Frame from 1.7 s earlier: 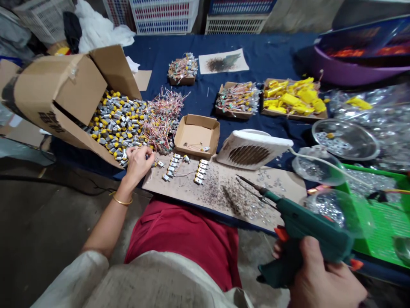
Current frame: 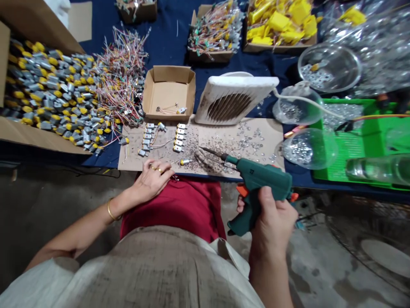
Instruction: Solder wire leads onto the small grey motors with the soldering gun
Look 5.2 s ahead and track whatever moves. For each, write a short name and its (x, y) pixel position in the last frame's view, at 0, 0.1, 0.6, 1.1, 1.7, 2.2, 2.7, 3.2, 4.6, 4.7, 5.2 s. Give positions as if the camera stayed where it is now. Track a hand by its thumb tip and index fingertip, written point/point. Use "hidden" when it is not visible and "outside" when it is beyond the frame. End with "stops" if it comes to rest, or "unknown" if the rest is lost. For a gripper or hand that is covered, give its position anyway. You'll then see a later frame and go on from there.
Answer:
green soldering gun: (259, 181) (259, 181) (254, 176) (237, 169) (207, 151) (209, 158) (210, 161) (250, 163) (217, 151) (220, 154) (222, 159)
small grey motor with yellow cap and wire leads: (184, 162) (184, 162) (184, 162) (184, 162) (184, 162) (181, 167) (179, 169) (187, 171) hidden hidden hidden
left hand: (167, 177)/(174, 173) (167, 176)/(173, 170) (162, 177)/(158, 172) (166, 187)/(162, 191) (166, 169)/(165, 166) (171, 165)/(165, 154) (172, 160)/(170, 149) (194, 155)/(201, 149) (185, 162)/(184, 162) stops
right hand: (259, 185)/(249, 191) (260, 188)/(250, 193) (259, 181)/(242, 188) (249, 168)/(228, 168) (220, 147)/(205, 145) (225, 158)/(208, 153) (223, 162)/(208, 155) (270, 171)/(246, 161) (232, 151)/(214, 148) (236, 155)/(218, 150) (238, 161)/(219, 156)

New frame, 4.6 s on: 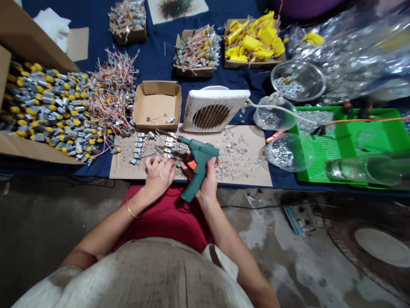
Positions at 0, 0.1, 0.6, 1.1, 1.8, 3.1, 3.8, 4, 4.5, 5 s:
green soldering gun: (202, 157) (205, 159) (207, 164) (207, 165) (213, 165) (212, 162) (196, 157) (197, 154) (200, 158) (216, 152)
right hand: (215, 156)/(200, 153) (218, 159)/(203, 156) (221, 165)/(204, 161) (219, 168)/(203, 163) (225, 168)/(210, 160) (198, 168)/(196, 170) (177, 166)/(182, 162) (177, 163)/(182, 159) (179, 167)/(186, 162) (188, 167)/(194, 162)

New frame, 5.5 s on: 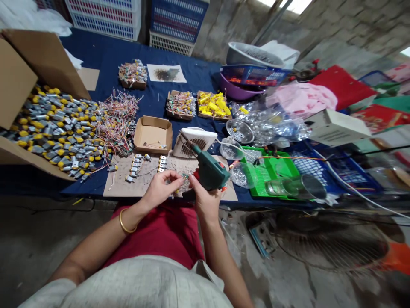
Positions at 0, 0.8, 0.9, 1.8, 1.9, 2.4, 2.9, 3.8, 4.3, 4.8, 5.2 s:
green soldering gun: (210, 169) (209, 170) (209, 170) (207, 170) (208, 170) (206, 170) (206, 171) (204, 171) (199, 175) (210, 184) (203, 182)
left hand: (183, 179)/(182, 181) (185, 181)/(181, 181) (185, 181)/(181, 181) (179, 179)/(178, 179) (179, 179)/(178, 178) (181, 179)/(177, 179) (180, 178)/(175, 178) (181, 183)/(179, 183) (179, 184)/(176, 186) (174, 189)/(174, 193) (176, 189)/(174, 192)
right hand: (191, 175)/(194, 172) (191, 174)/(193, 171) (190, 174)/(193, 171) (190, 173)/(192, 174) (190, 173)/(192, 174) (189, 173)/(191, 176) (189, 174)/(192, 173) (187, 175)/(191, 174) (184, 179)/(186, 179) (205, 186)/(200, 185) (201, 185)/(194, 180)

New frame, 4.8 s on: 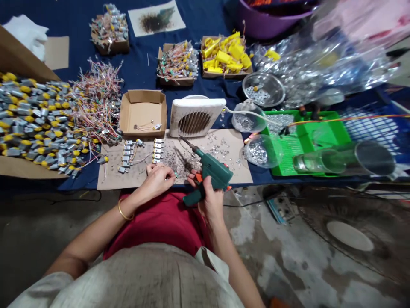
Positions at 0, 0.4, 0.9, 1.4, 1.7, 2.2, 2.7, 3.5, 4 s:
green soldering gun: (213, 170) (206, 168) (206, 168) (203, 166) stops
left hand: (173, 177)/(173, 181) (174, 176)/(173, 180) (172, 176)/(171, 178) (172, 174)/(172, 176) (165, 172)/(165, 171) (126, 163)/(126, 163) (133, 165)/(131, 168) (142, 169)/(139, 171) (141, 169)/(140, 172)
right hand: (207, 174)/(202, 171) (202, 173)/(195, 165) (203, 171)/(198, 163) (199, 170)/(195, 162) (198, 169)/(192, 162) stops

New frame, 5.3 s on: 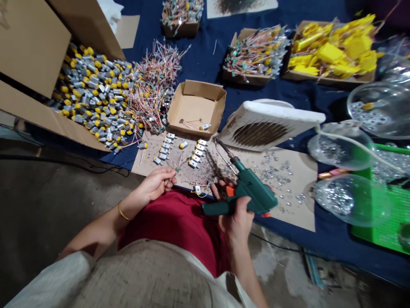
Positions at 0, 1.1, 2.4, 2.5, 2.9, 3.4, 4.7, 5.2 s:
green soldering gun: (253, 190) (254, 192) (257, 199) (258, 199) (257, 195) (256, 196) (250, 195) (253, 198)
left hand: (179, 172)/(173, 173) (179, 171)/(175, 173) (176, 175)/(175, 177) (178, 183)/(175, 180) (195, 195)/(196, 185) (190, 187)/(191, 182) (200, 183)/(198, 183) unknown
right hand: (247, 194)/(237, 184) (249, 196)/(240, 183) (254, 205)/(248, 191) (255, 205)/(247, 191) (252, 202)/(245, 188) (250, 201)/(241, 189) (244, 201)/(237, 188) (247, 202)/(239, 190)

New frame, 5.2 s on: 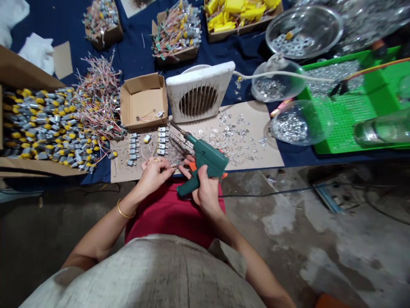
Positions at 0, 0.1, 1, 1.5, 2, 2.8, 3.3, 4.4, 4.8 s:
green soldering gun: (209, 157) (210, 158) (203, 156) (204, 155) (203, 155) stops
right hand: (203, 163)/(199, 156) (204, 163)/(199, 156) (200, 161)/(194, 157) (200, 160)/(194, 156) (200, 160)/(194, 154) (198, 160)/(193, 157) stops

